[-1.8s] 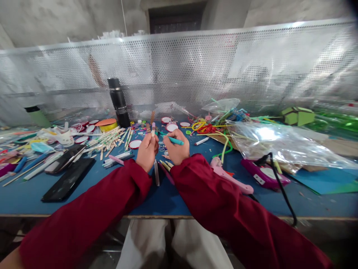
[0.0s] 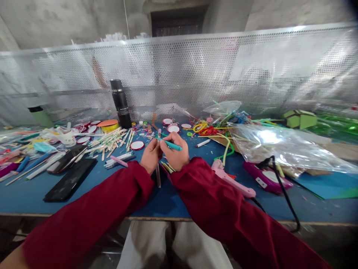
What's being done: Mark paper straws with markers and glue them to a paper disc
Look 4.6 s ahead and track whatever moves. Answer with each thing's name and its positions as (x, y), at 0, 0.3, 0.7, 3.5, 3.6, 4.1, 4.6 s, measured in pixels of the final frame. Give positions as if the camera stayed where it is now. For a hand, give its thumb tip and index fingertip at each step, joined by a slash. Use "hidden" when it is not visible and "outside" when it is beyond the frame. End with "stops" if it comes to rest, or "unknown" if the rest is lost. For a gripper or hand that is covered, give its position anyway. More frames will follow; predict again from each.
paper straw with colored marks: (159, 136) (157, 135) (157, 135) hidden (142, 127) (153, 133) (158, 132)
teal marker: (172, 146) (173, 145) (172, 145) (159, 157) stops
white marker with green end: hidden hidden hidden (168, 135) (170, 135) (172, 137) (179, 136)
right hand: (162, 141)/(164, 144) (162, 141)/(165, 144) (162, 141)/(165, 144) (169, 135)/(172, 135) (173, 134)/(176, 134) (171, 136)/(173, 136) (178, 130)/(178, 135)

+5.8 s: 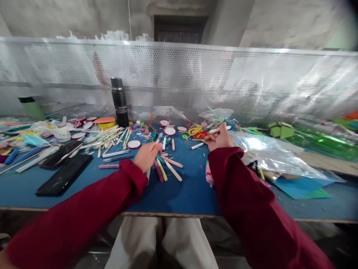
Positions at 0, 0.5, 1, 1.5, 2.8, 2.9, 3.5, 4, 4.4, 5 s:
white marker with green end: (219, 129) (193, 134) (179, 151) (172, 151) stops
left hand: (162, 143)/(162, 153) (161, 147)/(156, 147) (164, 142)/(165, 145) (166, 144)/(166, 148) stops
right hand: (220, 117)/(210, 131) (192, 126)/(188, 133) (170, 146)/(170, 146) (168, 148)/(167, 148) stops

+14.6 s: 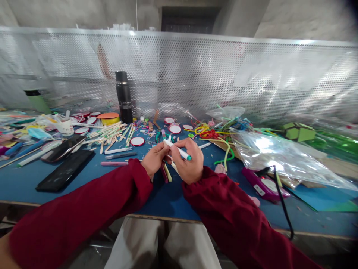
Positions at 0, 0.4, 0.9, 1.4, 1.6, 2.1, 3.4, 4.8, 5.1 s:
paper straw with colored marks: (164, 137) (164, 137) (164, 137) (163, 137) (163, 137) (163, 137) (161, 135) (147, 129) (147, 128)
white marker with green end: (178, 149) (178, 149) (179, 149) (180, 150) (180, 149) (180, 149) (187, 144) (156, 134) (156, 133)
left hand: (175, 144)/(173, 150) (175, 144)/(173, 150) (174, 144)/(173, 150) (174, 143)/(172, 150) (175, 143)/(172, 150) (175, 144)/(172, 150) (167, 141)/(171, 147) (150, 127)/(157, 130) (151, 128)/(158, 130)
right hand: (174, 146)/(175, 149) (174, 146)/(175, 148) (175, 145)/(176, 147) (175, 146)/(176, 148) (176, 145)/(177, 148) (175, 145)/(176, 148) (181, 140)/(181, 141) (177, 148)/(180, 150) (169, 150)/(171, 151)

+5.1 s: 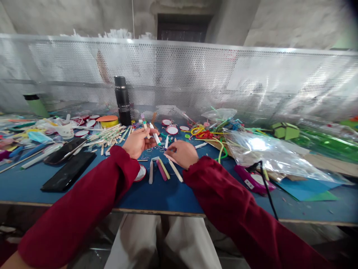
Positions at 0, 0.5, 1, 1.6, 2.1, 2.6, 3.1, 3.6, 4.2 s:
paper straw with colored marks: (146, 129) (147, 129) (152, 133) (155, 140) (156, 139) (162, 139) stops
white marker with green end: (154, 134) (156, 136) (160, 142) (164, 147) (174, 143) (180, 146) (175, 148) stops
left hand: (150, 129)/(156, 132) (152, 131)/(157, 133) (156, 136)/(162, 140) (158, 139)/(163, 142) (160, 139)/(165, 142) (172, 146)/(170, 148) stops
right hand: (167, 150)/(169, 151) (172, 148)/(172, 148) (187, 142)/(187, 143) (169, 148)/(163, 139) (168, 143)/(166, 133) (176, 142)/(175, 141) (171, 144)/(173, 148) stops

